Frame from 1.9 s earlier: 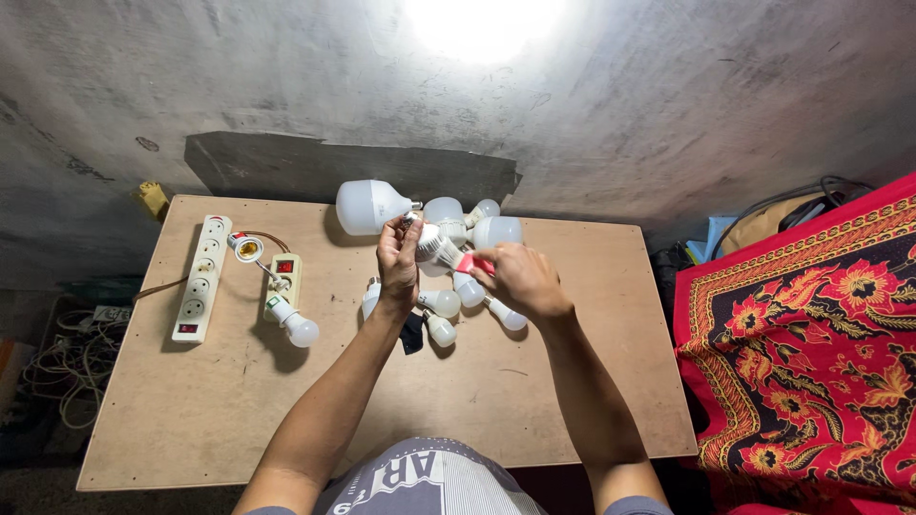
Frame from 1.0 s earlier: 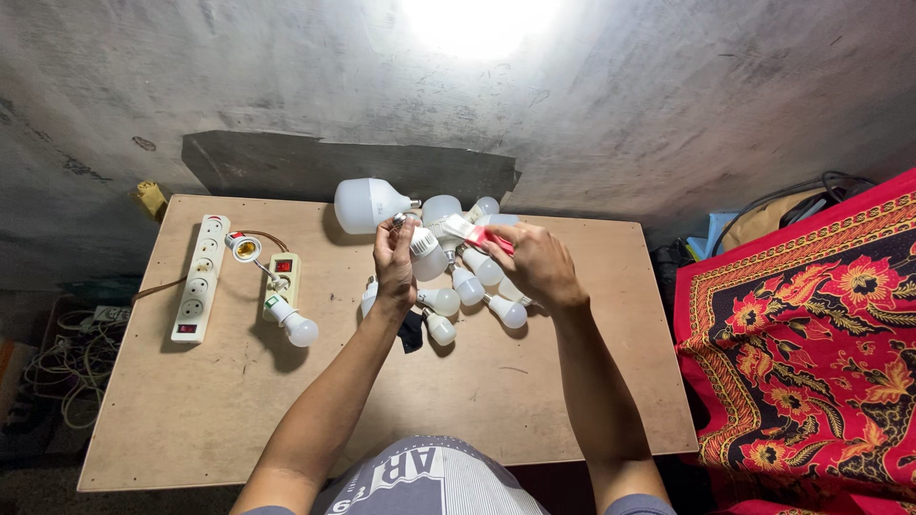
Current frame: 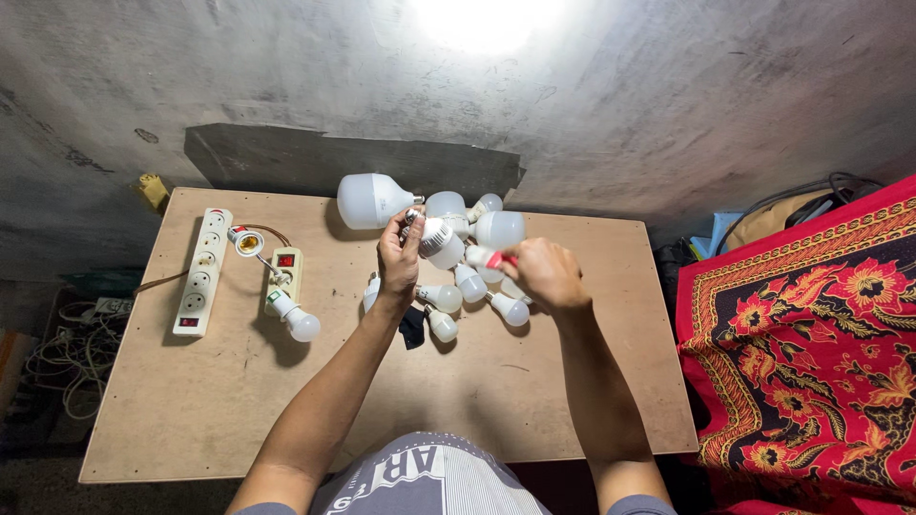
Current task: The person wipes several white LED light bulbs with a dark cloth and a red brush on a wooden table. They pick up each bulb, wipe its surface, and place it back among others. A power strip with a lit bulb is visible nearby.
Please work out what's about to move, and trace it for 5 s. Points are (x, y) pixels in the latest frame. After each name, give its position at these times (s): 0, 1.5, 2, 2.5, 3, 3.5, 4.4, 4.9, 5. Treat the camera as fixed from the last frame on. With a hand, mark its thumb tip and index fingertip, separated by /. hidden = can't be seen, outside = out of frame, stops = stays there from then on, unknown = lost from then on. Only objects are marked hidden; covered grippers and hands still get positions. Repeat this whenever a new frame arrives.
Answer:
red-handled paintbrush: (497, 260) (483, 233) (488, 242) (481, 249) (493, 245) (507, 236) (511, 256) (497, 261) (511, 261)
left hand: (420, 219)/(422, 209) (405, 232)/(424, 227) (410, 238)/(433, 236) (417, 237)/(411, 235) (430, 236)/(420, 227) (438, 241)/(429, 225) (429, 234)/(425, 203) (424, 231)/(428, 203) (419, 229)/(425, 202)
right hand: (497, 264)/(499, 260) (498, 249)/(482, 220) (504, 255)/(501, 240) (498, 265)/(486, 247) (508, 263)/(500, 243) (518, 253)/(515, 238) (524, 262)/(514, 258) (503, 267)/(501, 257) (517, 267)/(520, 260)

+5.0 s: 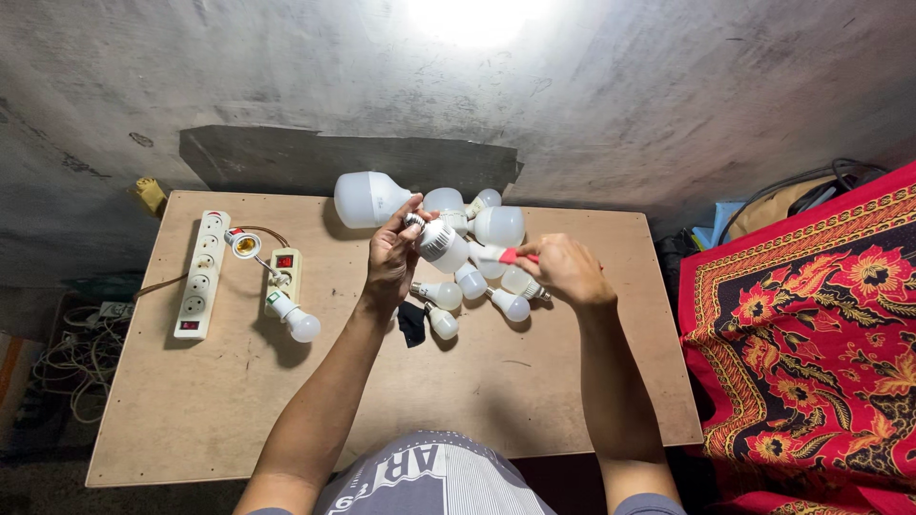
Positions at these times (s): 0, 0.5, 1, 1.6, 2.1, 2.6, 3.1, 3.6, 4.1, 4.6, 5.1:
white LED bulb with ribbed base: (439, 243) (436, 245) (435, 233) (425, 253) (411, 263) (413, 272) (411, 276) (412, 273) (416, 272) (414, 268) (413, 263)
red-handled paintbrush: (510, 256) (490, 258) (476, 241) (455, 269) (472, 267) (477, 278) (467, 284) (452, 281) (460, 266) (480, 251) (480, 267)
left hand: (416, 226)/(422, 199) (417, 224)/(421, 197) (400, 220)/(413, 210) (392, 244)/(406, 242) (379, 256)/(395, 254) (382, 262)/(396, 262) (381, 262)/(395, 263) (382, 257)/(395, 259) (386, 254)/(400, 256) (384, 249)/(396, 251) (379, 246)/(394, 247)
right hand: (516, 262)/(518, 254) (497, 264)/(492, 254) (486, 260)/(478, 237) (470, 283)/(459, 263) (485, 288)/(480, 255) (483, 290)/(484, 268) (469, 297)/(473, 276) (459, 294)/(458, 269) (467, 281)/(469, 258) (483, 266)/(490, 243) (482, 278)/(485, 258)

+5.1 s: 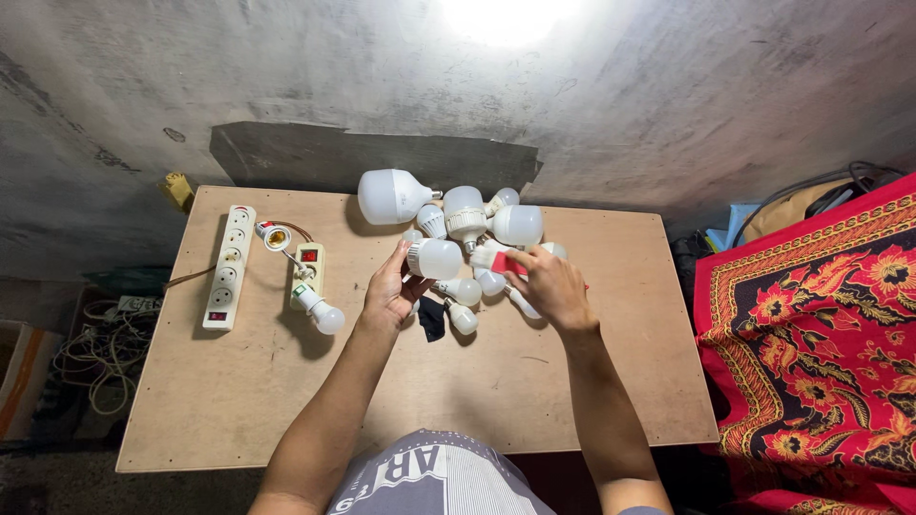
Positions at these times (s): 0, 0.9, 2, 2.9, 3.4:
red-handled paintbrush: (502, 263) (476, 263) (511, 235) (473, 261) (482, 250)
left hand: (401, 241)/(416, 243) (411, 244)/(428, 247) (408, 238)/(423, 242) (417, 239)/(410, 219) (428, 241)/(426, 221)
right hand: (504, 274)/(508, 254) (491, 281)/(481, 249) (514, 249)/(520, 227) (476, 274)/(480, 259) (487, 259)/(490, 243)

